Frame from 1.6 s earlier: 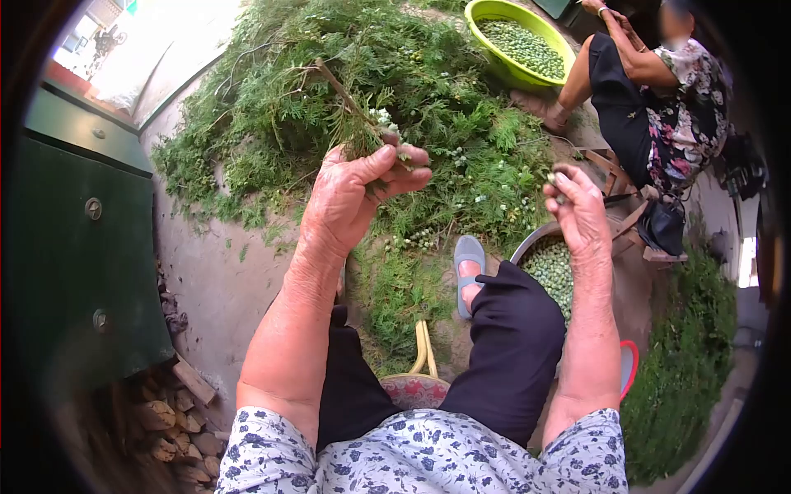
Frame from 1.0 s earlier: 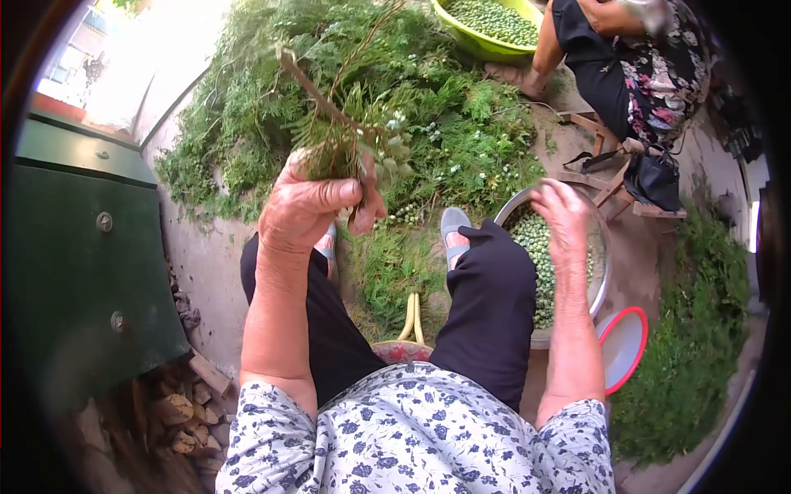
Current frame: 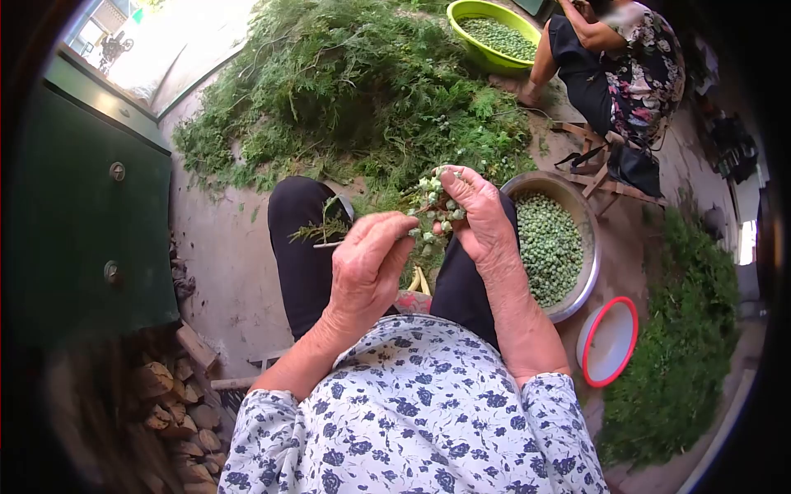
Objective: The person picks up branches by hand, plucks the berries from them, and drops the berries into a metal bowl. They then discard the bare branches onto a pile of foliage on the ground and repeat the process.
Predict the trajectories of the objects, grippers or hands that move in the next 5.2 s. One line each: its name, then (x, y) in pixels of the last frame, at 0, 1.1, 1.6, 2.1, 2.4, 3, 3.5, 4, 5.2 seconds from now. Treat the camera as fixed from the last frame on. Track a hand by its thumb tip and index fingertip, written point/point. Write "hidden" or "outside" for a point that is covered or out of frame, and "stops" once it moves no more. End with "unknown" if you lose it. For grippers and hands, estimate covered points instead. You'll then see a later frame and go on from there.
cypress branch with green berries: (420, 216) (429, 237) (428, 247) (428, 241) (429, 247) (434, 246) (448, 251) (435, 244) (435, 243)
left hand: (411, 244)/(415, 226) (425, 243)/(421, 245) (421, 244)/(418, 248) (420, 247)/(415, 251) (423, 246)/(416, 250) (426, 246)/(421, 248) (436, 254)/(437, 243) (425, 247)/(425, 236) (431, 245)/(425, 233)
right hand: (452, 168)/(444, 171) (436, 249)/(441, 224) (467, 227)/(459, 218) (429, 251)/(431, 230) (464, 221)/(455, 223) (446, 247)/(439, 248) (459, 256)/(461, 271) (456, 246)/(451, 229) (458, 249)/(458, 228)

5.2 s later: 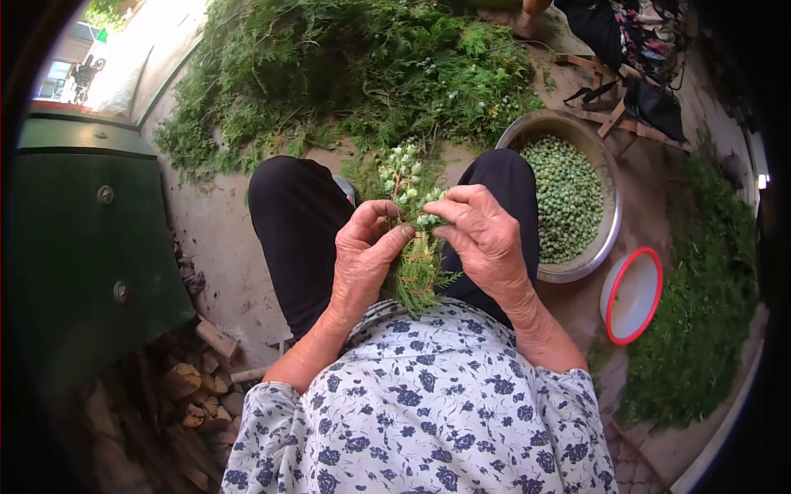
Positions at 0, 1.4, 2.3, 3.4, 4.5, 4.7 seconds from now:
small handful of green berries: (433, 200) (451, 227) hidden (573, 191) hidden hidden
left hand: (408, 228)/(399, 212) (412, 249)/(409, 236) (409, 249)/(403, 242) (405, 243)/(398, 230) (415, 248)/(411, 233) (404, 236)/(399, 220)
right hand: (442, 231)/(437, 207) (425, 239)/(434, 216) (471, 185)/(465, 186) (583, 178)/(581, 172) (474, 193)/(476, 183) (477, 195)/(470, 178)

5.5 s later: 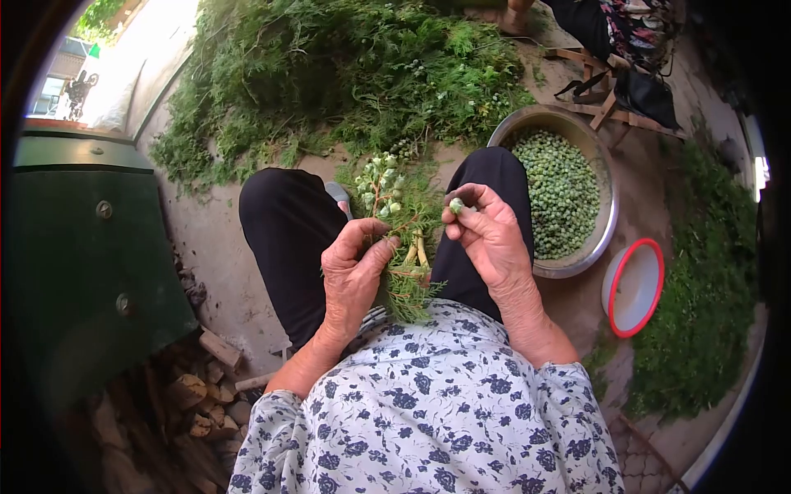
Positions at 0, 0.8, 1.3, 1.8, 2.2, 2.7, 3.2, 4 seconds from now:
cypress branch with green berries: (398, 231) (356, 229) (363, 234) (417, 230) (402, 228) (407, 228) (402, 231) (409, 236)
left hand: (388, 242)/(384, 230) (336, 217)/(357, 204) (349, 219)/(365, 202) (413, 236)/(405, 216) (397, 242)/(393, 227) (402, 238)/(398, 232) (405, 240)/(382, 226) (409, 244)/(394, 232)
right hand: (463, 205)/(461, 190) (601, 191)/(608, 179) (375, 255)/(375, 234) (458, 204)/(453, 202) (573, 185)/(582, 175) (497, 189)/(495, 176) (408, 221)/(425, 187) (412, 229)/(426, 198)

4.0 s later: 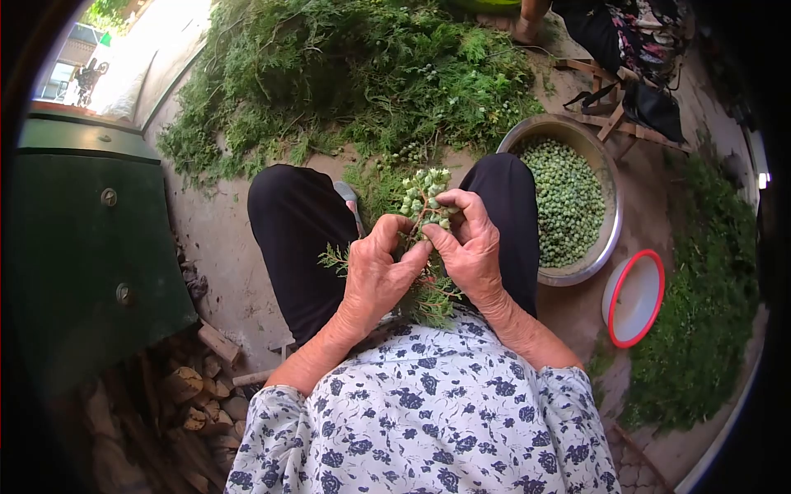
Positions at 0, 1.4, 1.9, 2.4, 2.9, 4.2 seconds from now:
cypress branch with green berries: (421, 235) (398, 236) (387, 239) (375, 239) stops
left hand: (422, 243)/(407, 231) (388, 234)/(399, 230) (380, 223)/(401, 233) (386, 229)/(390, 223) (416, 258)/(410, 234) (411, 257)/(406, 217)
right hand: (425, 228)/(439, 199) (615, 196)/(622, 180) (489, 199)/(494, 184) (410, 238)/(411, 215) (418, 248)/(402, 225) (399, 258)/(398, 229)

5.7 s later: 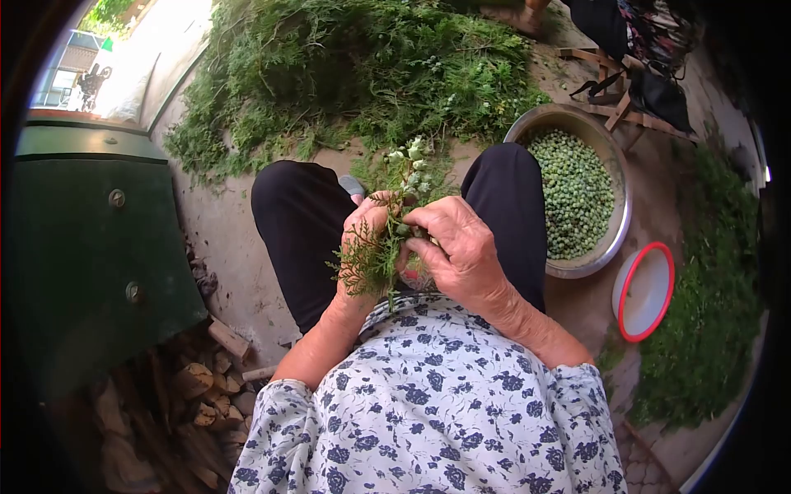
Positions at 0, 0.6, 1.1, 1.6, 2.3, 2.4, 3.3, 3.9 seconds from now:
cypress branch with green berries: (388, 230) (410, 243) (380, 227) (397, 237) (431, 243) (433, 245) (446, 234) (438, 241)
left hand: (417, 238)/(407, 219) (424, 239)/(417, 231) (387, 210)/(400, 214) (409, 220)/(417, 220) (423, 227)/(429, 231) (427, 229)/(431, 232) (434, 238)/(444, 226) (438, 250)/(445, 238)
right hand: (419, 242)/(412, 216) (427, 253)/(429, 235) (590, 189)/(594, 177) (423, 220)/(420, 200) (439, 203)/(450, 174) (445, 189)/(457, 178) (538, 185)/(531, 155) (461, 188)/(470, 199)

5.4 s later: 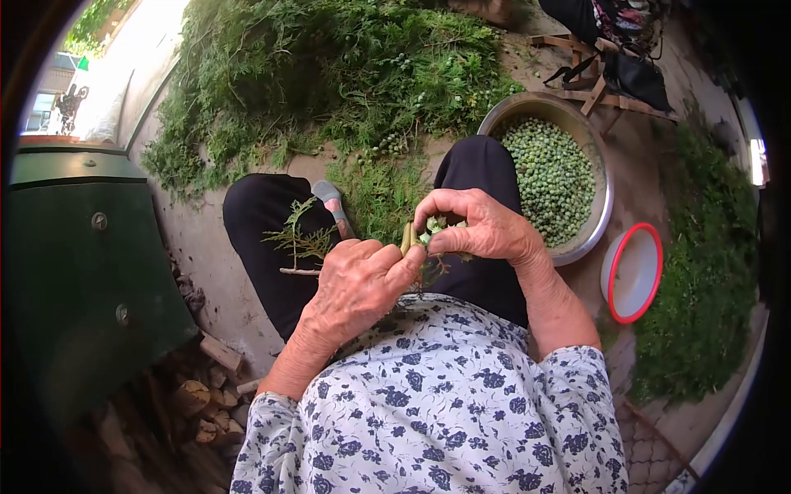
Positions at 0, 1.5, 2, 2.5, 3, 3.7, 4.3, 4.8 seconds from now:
cypress branch with green berries: (414, 253) (352, 232) (358, 242) (372, 245) (360, 244) (359, 245) (364, 248) (311, 237)
left hand: (405, 271)/(421, 247) (352, 212)/(367, 225) (361, 219)/(378, 236) (372, 226)/(387, 246) (360, 225)/(377, 243) (349, 223)/(370, 238) (368, 232)/(375, 248) (311, 216)/(329, 230)
right hand: (435, 236)/(425, 231) (478, 180)/(482, 165) (378, 207)/(390, 189) (409, 192)/(405, 190) (399, 198)/(386, 191) (396, 205)/(382, 200) (407, 202)/(397, 202) (565, 160)/(562, 145)

